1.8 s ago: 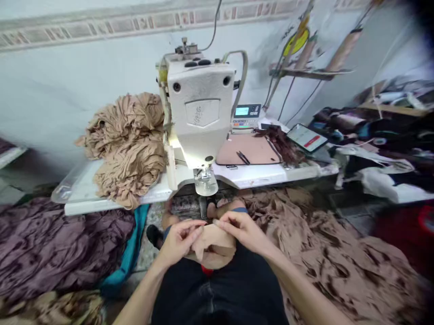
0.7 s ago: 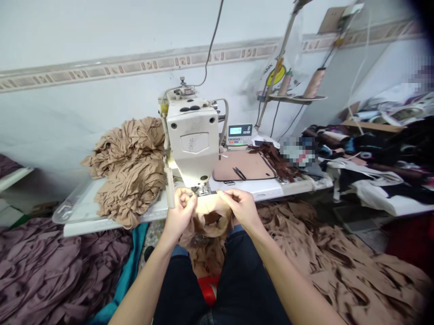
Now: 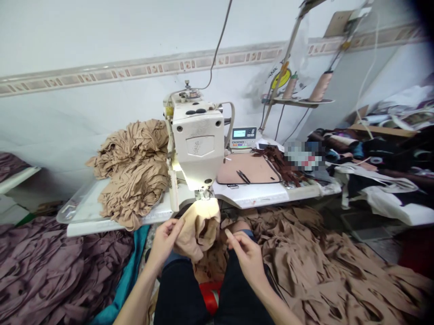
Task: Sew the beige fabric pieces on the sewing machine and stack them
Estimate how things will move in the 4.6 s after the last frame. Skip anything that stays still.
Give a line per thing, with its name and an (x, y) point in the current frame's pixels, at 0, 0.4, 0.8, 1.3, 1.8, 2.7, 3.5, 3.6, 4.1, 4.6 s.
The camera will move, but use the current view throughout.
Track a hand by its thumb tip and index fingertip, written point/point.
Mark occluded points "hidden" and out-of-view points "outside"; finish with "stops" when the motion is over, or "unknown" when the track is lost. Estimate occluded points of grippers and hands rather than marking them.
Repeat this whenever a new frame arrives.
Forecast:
beige fabric piece: (199, 227) (197, 229) (219, 293) (220, 278) (200, 257) (222, 221) (213, 237) (212, 237) (251, 294) (251, 294)
beige fabric piece: hidden hidden hidden hidden hidden hidden hidden hidden (128, 195) (116, 209)
left hand: (183, 221)/(183, 227) (183, 219)/(184, 228) (203, 255)/(205, 255) (207, 261)/(209, 256) (198, 236)/(205, 239) (202, 196)/(195, 194) (144, 203)/(146, 203) (139, 201)/(141, 202) (126, 185)/(123, 186) (112, 202)/(107, 204)
right hand: (230, 234)/(229, 248) (198, 233)/(196, 227) (214, 298)/(231, 307) (224, 255)/(228, 268) (223, 231)/(225, 241) (224, 194)/(227, 202) (242, 239)/(244, 247) (240, 243)/(242, 249) unknown

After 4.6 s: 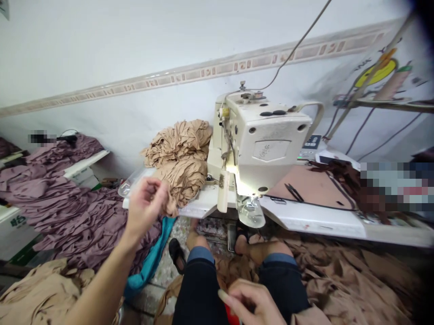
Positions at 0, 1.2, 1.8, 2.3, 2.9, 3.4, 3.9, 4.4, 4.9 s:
beige fabric piece: (170, 194) (259, 286) (254, 254) (256, 237) (251, 235) (237, 235) (263, 295) (259, 290) (259, 263)
left hand: (168, 187)/(163, 188) (246, 266)/(248, 258) (241, 227)/(243, 236) (246, 204)/(238, 202) (232, 209)/(227, 210) (226, 221)/(226, 223) (253, 277)/(253, 268) (245, 269)/(244, 266) (236, 238)/(244, 244)
right hand: (218, 294)/(223, 310) (263, 266)/(267, 278) (264, 227)/(265, 237) (269, 210)/(270, 219) (279, 232)/(275, 231) (245, 235)/(239, 231) (262, 301)/outside (271, 271)/(274, 284) (275, 243)/(272, 251)

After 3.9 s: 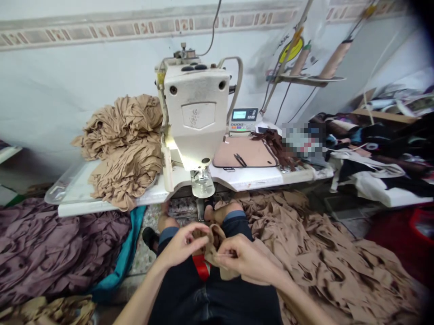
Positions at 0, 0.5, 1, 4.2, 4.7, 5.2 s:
beige fabric piece: (217, 251) (212, 249) (208, 229) hidden hidden hidden
beige fabric piece: hidden hidden hidden hidden (195, 240) (199, 224)
left hand: (208, 240)/(210, 233) (200, 237)/(202, 234) (189, 214)/(197, 217) unknown
right hand: (216, 256)/(225, 270) (220, 231)/(224, 240) (219, 208)/(219, 215) unknown

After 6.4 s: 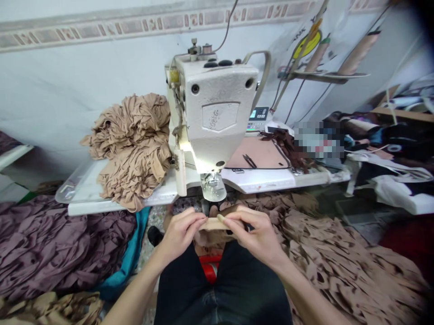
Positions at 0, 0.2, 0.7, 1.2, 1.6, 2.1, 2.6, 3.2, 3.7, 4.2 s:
beige fabric piece: (216, 230) (218, 221) (219, 213) (217, 208) (195, 211) (213, 231) (221, 278) (218, 243) (217, 224) (218, 212)
left hand: (202, 219)/(208, 222) (201, 206)/(205, 214) (207, 186)/(200, 185) (205, 179)/(198, 179) (188, 191)/(185, 193) (202, 219)/(199, 225) (224, 257)/(216, 271) (208, 229)/(214, 230) (205, 201)/(206, 213) (205, 185)/(198, 183)
right hand: (225, 218)/(224, 225) (226, 203)/(225, 211) (229, 184)/(229, 193) (231, 183)/(230, 192) (226, 209)/(218, 218) (218, 228)/(220, 232) (225, 265)/(231, 276) (230, 224)/(236, 237) (229, 195)/(235, 205) (232, 182)/(237, 193)

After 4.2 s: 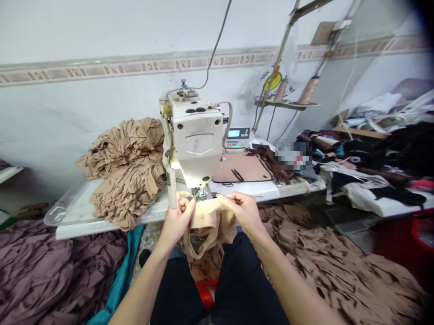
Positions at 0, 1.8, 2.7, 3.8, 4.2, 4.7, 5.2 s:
beige fabric piece: hidden (157, 200) (215, 280) (204, 256) (204, 242) (209, 230) (208, 219)
left hand: (196, 199)/(190, 197) (150, 208)/(151, 212) (215, 281)/(214, 285) (196, 245)/(202, 240) (196, 226)/(201, 231) (197, 203)/(192, 208) (200, 193)/(191, 194)

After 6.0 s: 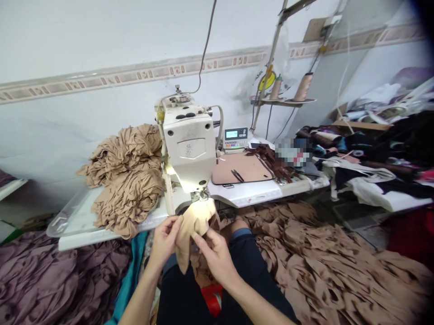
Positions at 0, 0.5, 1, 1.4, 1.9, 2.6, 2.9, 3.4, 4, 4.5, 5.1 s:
beige fabric piece: (193, 227) (224, 299) (222, 276) (217, 260) (214, 261) (213, 233) (212, 224) (222, 248) (231, 240) hidden hidden
beige fabric piece: hidden hidden hidden hidden hidden hidden hidden hidden hidden (128, 200) (133, 189)
left hand: (182, 220)/(184, 223) (212, 265)/(211, 266) (205, 261)/(207, 254) (200, 245)/(205, 244) (196, 240)/(203, 242) (195, 207)/(190, 212) (196, 199)/(190, 202) (174, 216)/(176, 216) (120, 211)/(121, 209) (132, 202)/(134, 201) (125, 191)/(119, 193)
right hand: (194, 234)/(191, 235) (215, 290)/(230, 299) (221, 255)/(227, 265) (220, 241)/(221, 250) (220, 235)/(220, 244) (218, 202)/(220, 209) (220, 194)/(220, 202) (242, 237)/(244, 250) (261, 244)/(263, 246) (243, 258)/(249, 262) (210, 278)/(218, 293)

